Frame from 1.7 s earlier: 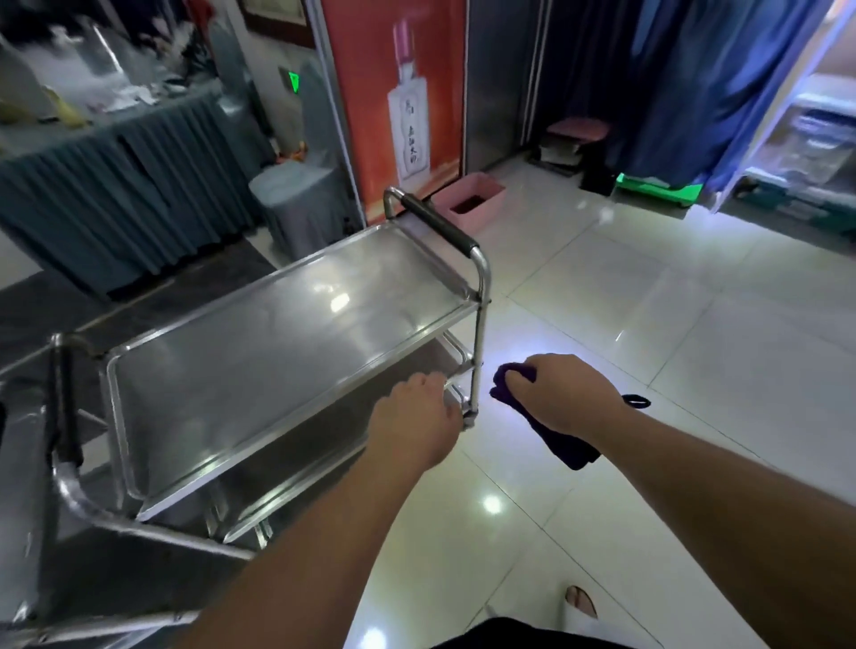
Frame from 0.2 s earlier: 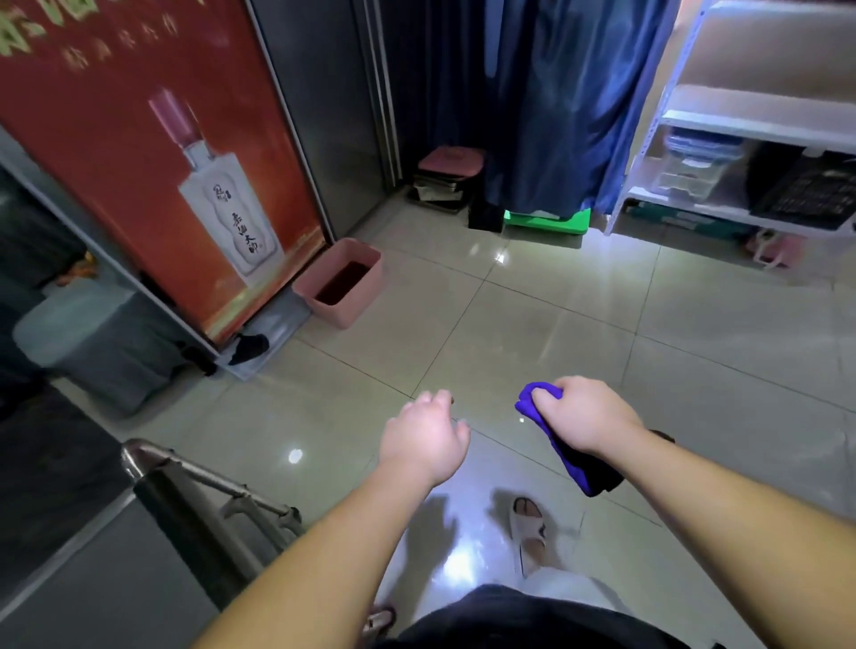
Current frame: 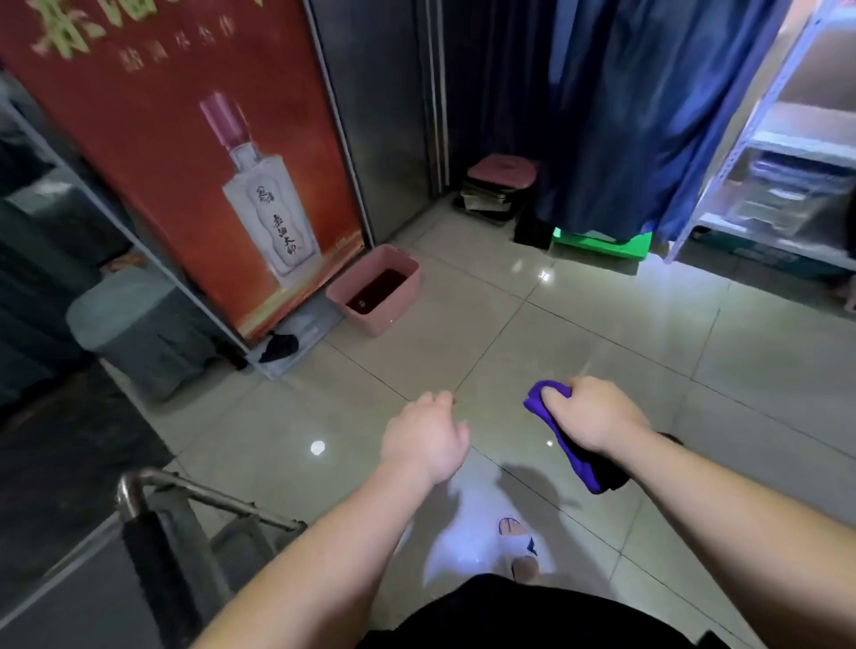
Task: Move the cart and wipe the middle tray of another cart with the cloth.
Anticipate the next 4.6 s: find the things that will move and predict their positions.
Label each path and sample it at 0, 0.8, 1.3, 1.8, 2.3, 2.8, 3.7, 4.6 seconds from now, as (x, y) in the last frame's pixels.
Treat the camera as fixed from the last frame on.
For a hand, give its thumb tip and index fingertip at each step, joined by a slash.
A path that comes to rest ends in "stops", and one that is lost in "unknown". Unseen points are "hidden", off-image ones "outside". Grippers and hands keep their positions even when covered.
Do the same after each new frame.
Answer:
purple cloth: (575, 444) (337, 277) (215, 251) (115, 260) outside outside outside (44, 526)
left hand: (462, 419)/(450, 402) (257, 320)/(247, 320) (137, 310)/(127, 318) (56, 340)/(47, 359) outside outside (9, 472)/(34, 486) (125, 476)/(148, 481)
right hand: (555, 394)/(569, 419) (306, 261)/(326, 271) (182, 247)/(201, 250) (67, 275)/(91, 268) outside outside outside (73, 537)/(61, 531)

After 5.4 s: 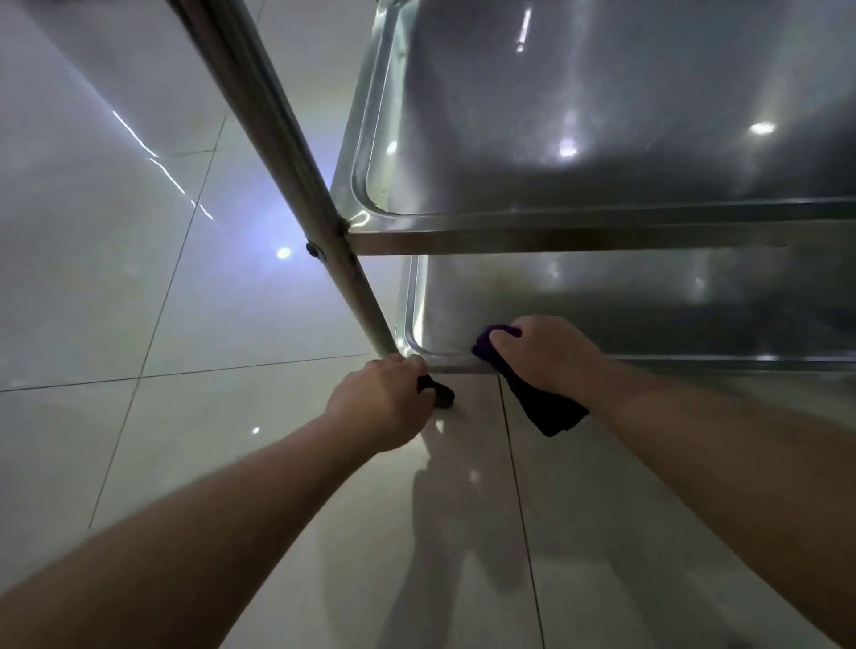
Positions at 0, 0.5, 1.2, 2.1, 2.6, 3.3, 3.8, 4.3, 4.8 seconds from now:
purple cloth: (530, 387) (449, 338) (428, 278) (426, 296) (622, 308) (501, 338) (639, 335) (639, 334) (634, 314)
left hand: (428, 385)/(419, 381) (393, 332)/(378, 319) (388, 311)/(390, 327) (386, 314)/(389, 332) (392, 315)/(388, 332) (390, 318)/(390, 336) (398, 327)/(396, 335) (500, 388)/(504, 392) (554, 340)/(539, 310)
right hand: (496, 329)/(513, 359) (432, 307)/(450, 314) (399, 275)/(399, 253) (396, 297)/(398, 271) (587, 289)/(609, 271) (480, 354)/(464, 329) (608, 335)/(600, 305) (608, 334)/(600, 303) (607, 316)/(596, 287)

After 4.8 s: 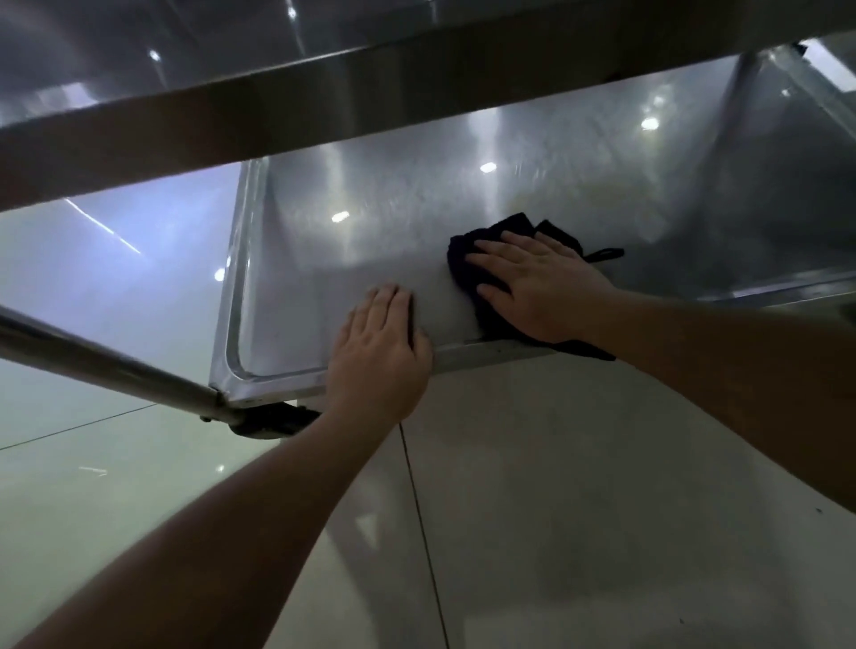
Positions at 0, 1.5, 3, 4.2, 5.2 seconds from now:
purple cloth: (519, 274) (535, 265) (603, 288) (759, 184) (793, 210)
left hand: (418, 328)/(401, 291) (413, 335)/(397, 309) (486, 292)/(476, 257) (501, 296)/(480, 260) (490, 296)/(478, 258)
right hand: (480, 283)/(469, 247) (495, 276)/(489, 243) (565, 303)/(542, 272) (717, 146)/(722, 132) (760, 176)/(759, 165)

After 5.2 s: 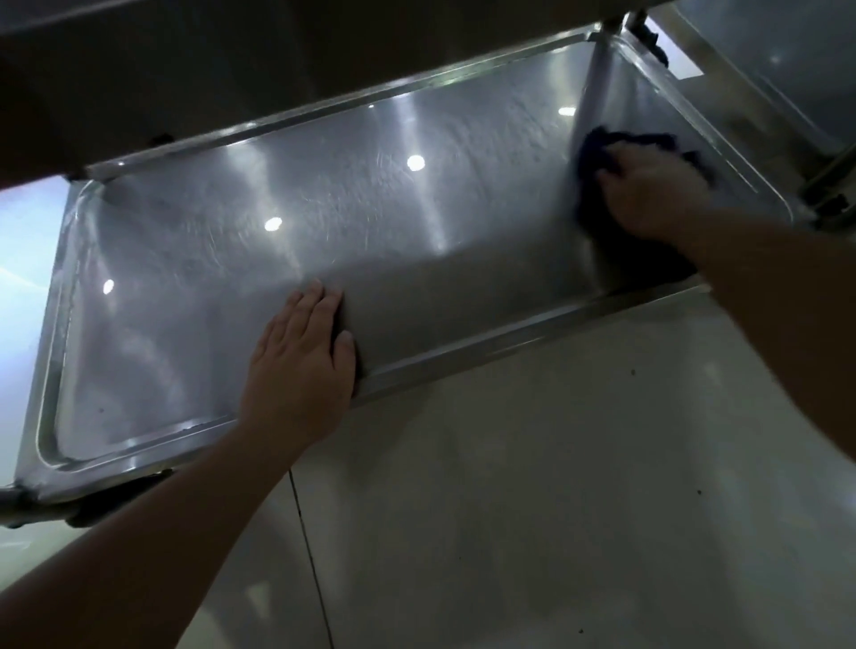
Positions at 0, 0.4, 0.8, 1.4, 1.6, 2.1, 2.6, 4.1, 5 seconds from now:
purple cloth: (639, 203) (659, 262) (433, 334) (632, 261) (483, 305) (399, 343) (359, 423) hidden hidden
left hand: (342, 329)/(330, 287) (346, 327)/(329, 287) (336, 328)/(327, 286) (346, 327)/(331, 289) (343, 329)/(329, 289) (300, 356)/(305, 319) (223, 435)/(233, 380) unknown
right hand: (602, 172)/(606, 160) (628, 221)/(686, 219) (400, 341)/(421, 315) (572, 238)/(624, 224) (432, 316)/(445, 292) (356, 357)/(388, 339) (259, 390)/(330, 403) unknown

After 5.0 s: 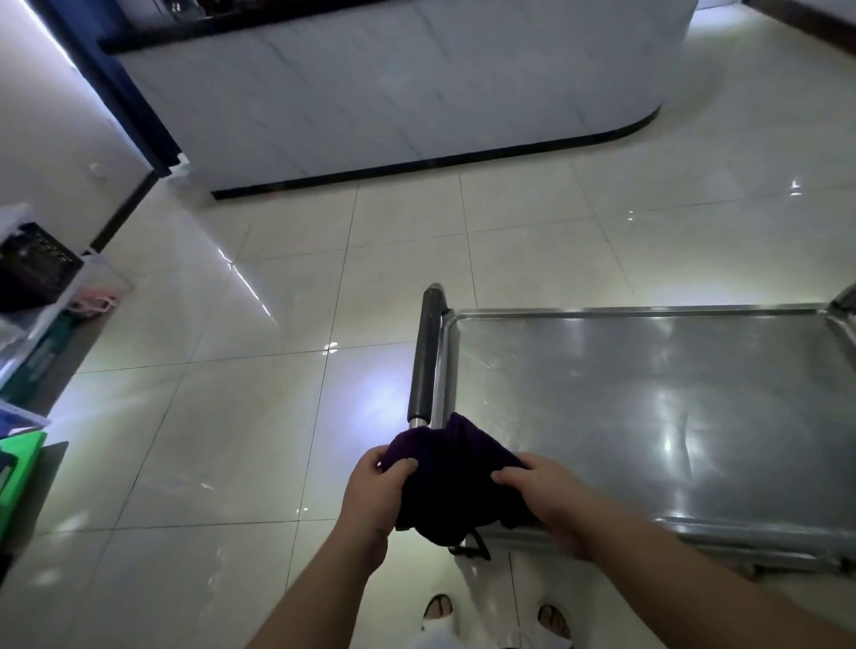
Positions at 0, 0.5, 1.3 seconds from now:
purple cloth: (452, 479) (418, 435) (419, 414)
left hand: (411, 464)/(409, 454) (381, 420)/(370, 395) (401, 412)/(409, 395)
right hand: (494, 479)/(484, 474) (459, 458)/(463, 447) (432, 427)/(434, 409)

